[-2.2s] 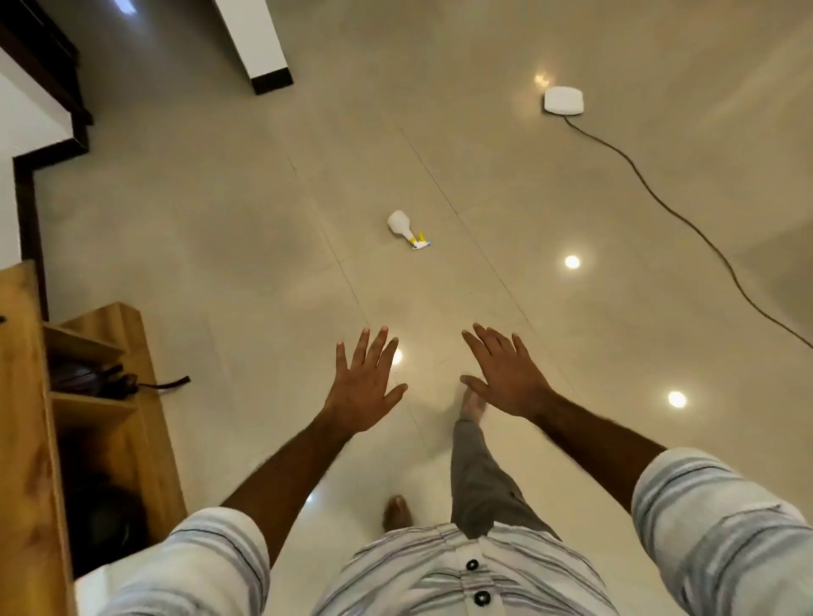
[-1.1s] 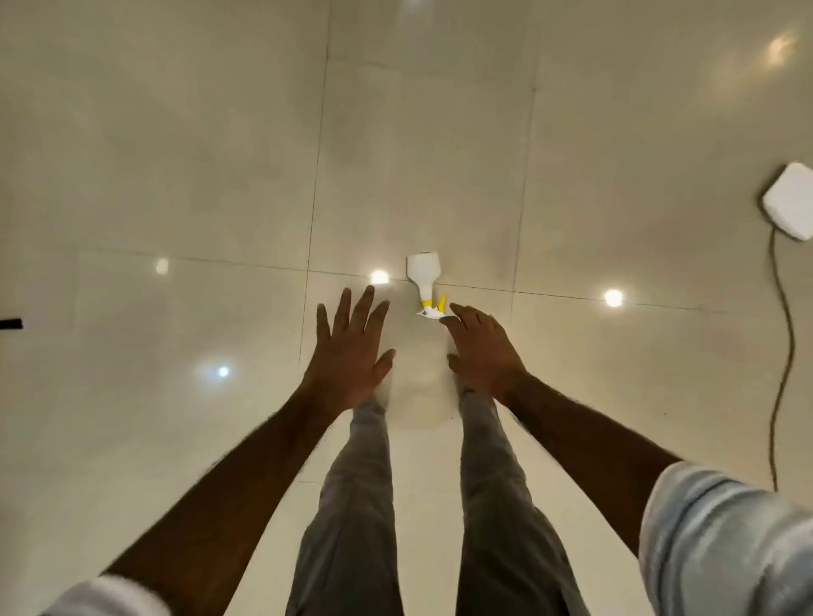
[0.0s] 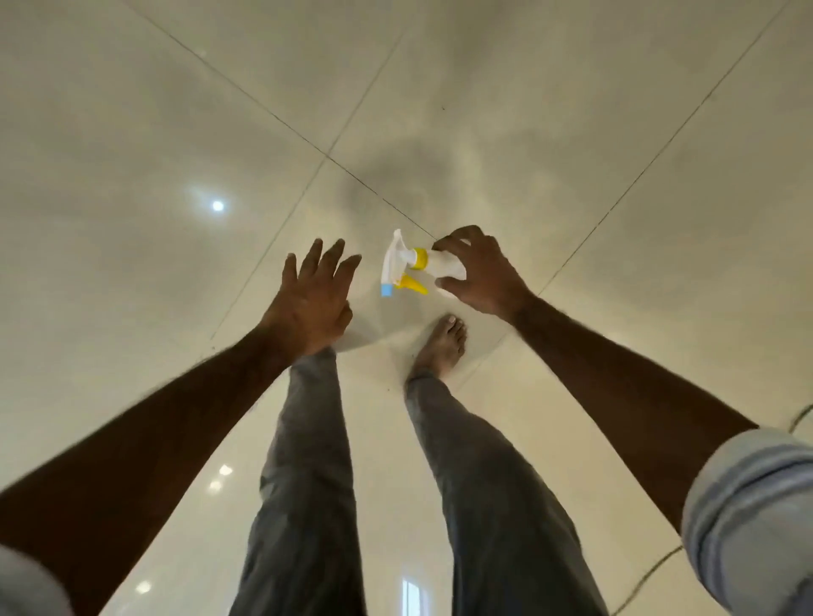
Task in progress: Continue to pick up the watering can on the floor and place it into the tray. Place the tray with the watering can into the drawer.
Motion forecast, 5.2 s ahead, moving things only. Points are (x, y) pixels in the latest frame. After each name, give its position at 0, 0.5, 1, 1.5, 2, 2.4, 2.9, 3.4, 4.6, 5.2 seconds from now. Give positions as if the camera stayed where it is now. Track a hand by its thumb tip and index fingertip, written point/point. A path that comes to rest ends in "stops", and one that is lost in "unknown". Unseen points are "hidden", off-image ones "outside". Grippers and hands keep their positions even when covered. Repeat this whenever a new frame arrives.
white spray bottle with yellow trigger and blue nozzle: (432, 264) outside hidden hidden outside outside outside outside outside outside
left hand: (346, 305)/(353, 252) outside unknown

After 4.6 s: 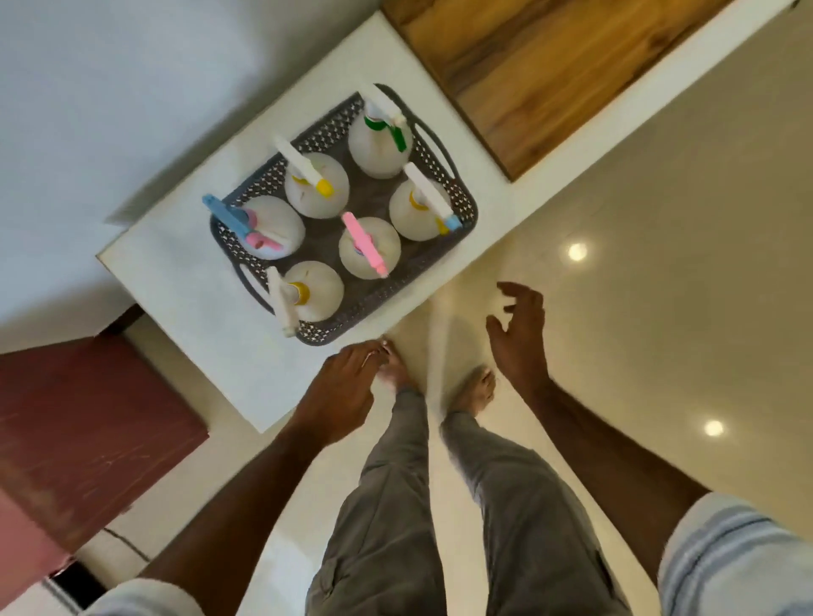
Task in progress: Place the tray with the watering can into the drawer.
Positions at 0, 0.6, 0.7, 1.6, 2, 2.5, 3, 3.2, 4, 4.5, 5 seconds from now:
gray perforated plastic tray of spray bottles: (344, 215) (344, 215) (344, 215) (344, 215) (344, 215) (344, 215) (344, 215) (344, 215) (344, 215) (344, 218) (352, 232)
white drawer: (358, 312) (358, 312) (404, 288) (423, 325) (427, 344) (444, 352) (442, 377) (443, 380) (450, 394) stops
left hand: (359, 390)/(381, 362) (390, 328)/(417, 301) (391, 329)/(418, 302) (411, 352)/(420, 311) (418, 370)/(427, 317) (450, 461)/(457, 418) (464, 497)/(468, 464) (471, 511)/(472, 475) (316, 372)/(270, 356) (248, 293)/(245, 277) (249, 293)/(256, 275)
right hand: (493, 325)/(500, 287) (438, 314)/(426, 319) (429, 309)/(414, 313) (434, 367)/(465, 335) (450, 381)/(465, 341) (477, 426)/(495, 376) (503, 461)/(520, 409) (512, 469)/(525, 418) (493, 263)/(500, 215) (427, 134)/(420, 140) (428, 141)/(421, 145)

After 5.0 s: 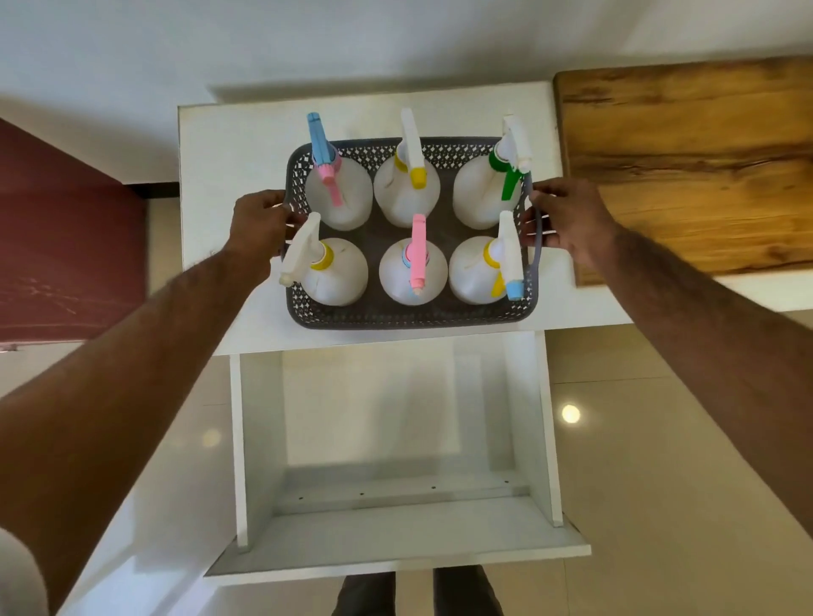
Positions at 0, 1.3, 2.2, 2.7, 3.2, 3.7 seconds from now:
white spray bottle with yellow trigger and blue nozzle: (488, 265) (454, 456) (444, 457) (440, 481) stops
gray perforated plastic tray of spray bottles: (410, 234) (397, 426) (394, 424) (392, 451) stops
white drawer: (396, 451) (396, 451) (396, 451) (396, 451) (394, 448) (390, 396)
left hand: (283, 216)/(301, 207) (309, 428)/(312, 408) (319, 423)/(317, 406) (362, 588)/(349, 530) (377, 564)/(356, 515) (364, 453)/(344, 412)
right hand: (534, 197)/(524, 199) (477, 404)/(476, 394) (472, 409)/(474, 398) (439, 565)/(460, 513) (428, 563)/(447, 506) (428, 450)/(442, 404)

